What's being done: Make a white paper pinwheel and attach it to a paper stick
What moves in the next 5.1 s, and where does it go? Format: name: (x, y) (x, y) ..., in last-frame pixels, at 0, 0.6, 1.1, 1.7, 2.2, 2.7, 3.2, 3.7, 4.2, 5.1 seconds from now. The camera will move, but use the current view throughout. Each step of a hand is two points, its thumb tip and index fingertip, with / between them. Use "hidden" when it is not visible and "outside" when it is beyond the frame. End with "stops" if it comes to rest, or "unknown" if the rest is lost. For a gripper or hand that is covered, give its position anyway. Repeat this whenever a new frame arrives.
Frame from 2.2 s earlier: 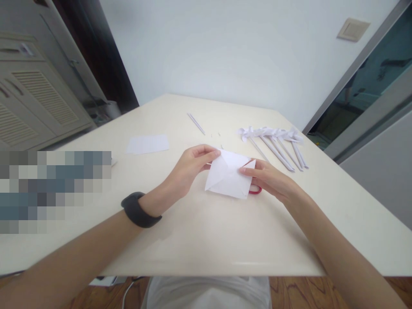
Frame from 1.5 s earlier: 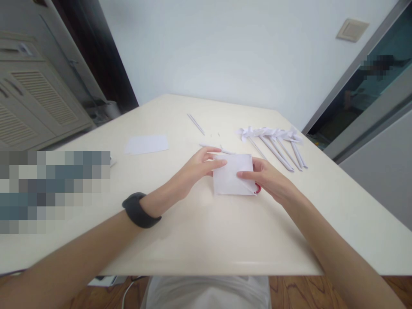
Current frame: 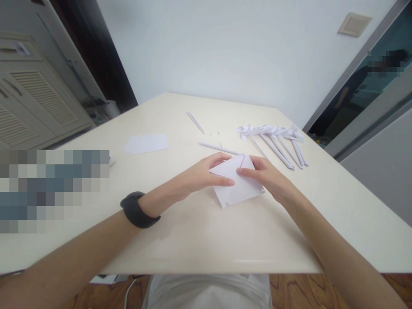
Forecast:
left hand: (236, 180)/(239, 163) (235, 182)/(237, 176) (234, 181)/(234, 177) (233, 182)/(233, 178) (232, 178)/(233, 175) (233, 173)/(234, 167) (235, 180)/(241, 166) (236, 179)/(243, 166) (235, 180)/(241, 168) (232, 177)/(233, 166)
right hand: (239, 171)/(234, 170) (241, 166)/(241, 168) (242, 166)/(240, 169) (244, 161)/(243, 171) (242, 161)/(238, 169) (243, 173)/(231, 164) (242, 171)/(239, 168) (243, 172)/(239, 167) (239, 173)/(237, 170) (238, 172)/(235, 170)

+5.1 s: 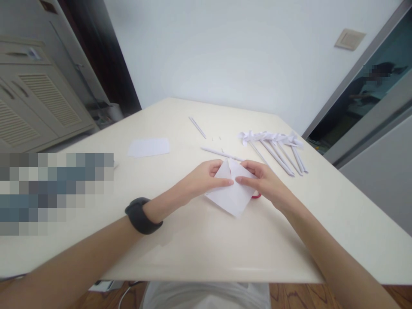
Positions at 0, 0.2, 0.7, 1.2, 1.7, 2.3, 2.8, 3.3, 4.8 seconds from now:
white paper pinwheel sheet: (234, 185) (234, 182) (235, 170) (232, 170) (230, 172) (230, 176) stops
left hand: (233, 183)/(234, 172) (235, 182)/(233, 171) (229, 166)/(232, 161) (230, 164)/(233, 157) (232, 171)/(232, 162) (233, 173)/(231, 166) stops
right hand: (239, 178)/(237, 176) (240, 173)/(240, 171) (245, 164)/(243, 162) (240, 169)/(235, 167) (240, 169)/(236, 164) (251, 161)/(250, 162) (253, 162)/(248, 161) (247, 168)/(240, 170) (241, 171)/(234, 174)

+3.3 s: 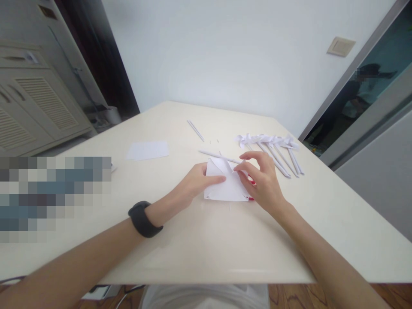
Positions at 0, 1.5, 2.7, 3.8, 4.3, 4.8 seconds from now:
white paper pinwheel sheet: (227, 180) (228, 179) (228, 181) (228, 182) (221, 169) (222, 171)
left hand: (229, 176)/(229, 171) (229, 175)/(230, 170) (230, 177)/(229, 174) (229, 179)/(229, 174) (221, 165)/(221, 161) (221, 167)/(222, 161)
right hand: (243, 171)/(237, 172) (238, 174)/(231, 176) (232, 178)/(234, 181) (232, 178)/(234, 181) (247, 174)/(246, 169) (242, 182)/(241, 182)

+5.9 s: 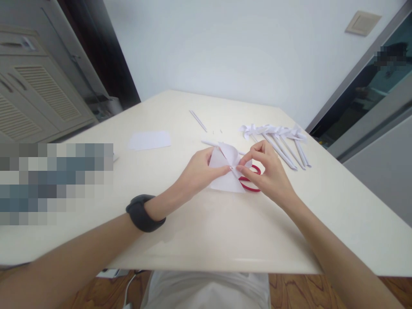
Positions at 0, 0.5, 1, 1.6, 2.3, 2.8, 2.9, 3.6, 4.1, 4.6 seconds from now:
white paper pinwheel sheet: (230, 169) (231, 168) (231, 169) (232, 170) (231, 168) (231, 168) (230, 168) (229, 159) stops
left hand: (233, 166)/(231, 162) (233, 167)/(231, 162) (233, 166)/(232, 161) (236, 169)/(235, 160) (235, 166)/(233, 158) (234, 167)/(233, 158) (233, 166)/(233, 158) (231, 161)/(231, 155) (230, 159)/(227, 153) (230, 161)/(229, 155)
right hand: (239, 167)/(241, 167) (238, 168)/(242, 169) (238, 168)/(242, 169) (239, 168)/(242, 170) (240, 167)/(242, 167) (241, 167)/(241, 165) (242, 167)/(239, 166) (227, 179)/(229, 181) (233, 169)/(237, 173) (236, 167)/(240, 173)

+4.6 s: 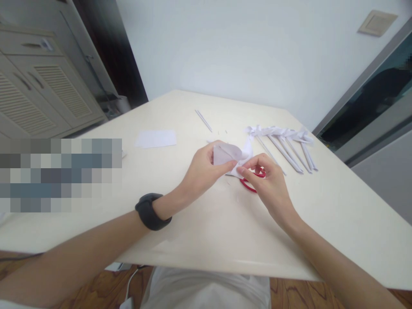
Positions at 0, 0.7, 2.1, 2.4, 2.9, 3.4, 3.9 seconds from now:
right hand: (241, 168)/(245, 174) (242, 169)/(247, 174) (247, 162)/(244, 162) stops

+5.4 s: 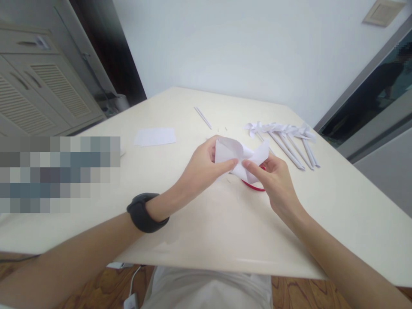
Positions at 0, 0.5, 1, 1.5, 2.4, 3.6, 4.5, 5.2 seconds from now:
white paper pinwheel sheet: (240, 160) (246, 155) (250, 154) (252, 154) (246, 159) (243, 158) (242, 160) (246, 157)
left hand: (238, 160)/(237, 149) (231, 147)/(230, 146) (245, 163)/(249, 158) (250, 163)/(246, 157) (245, 163)/(237, 150) (243, 158)/(240, 155) (244, 159)/(240, 156) (243, 154)/(238, 152)
right hand: (247, 160)/(244, 160) (252, 155)/(245, 155) (253, 154)/(248, 156) (254, 154)/(249, 157) (251, 158)/(247, 160) (247, 160)/(244, 162) (246, 162)/(242, 161) (251, 159)/(247, 162)

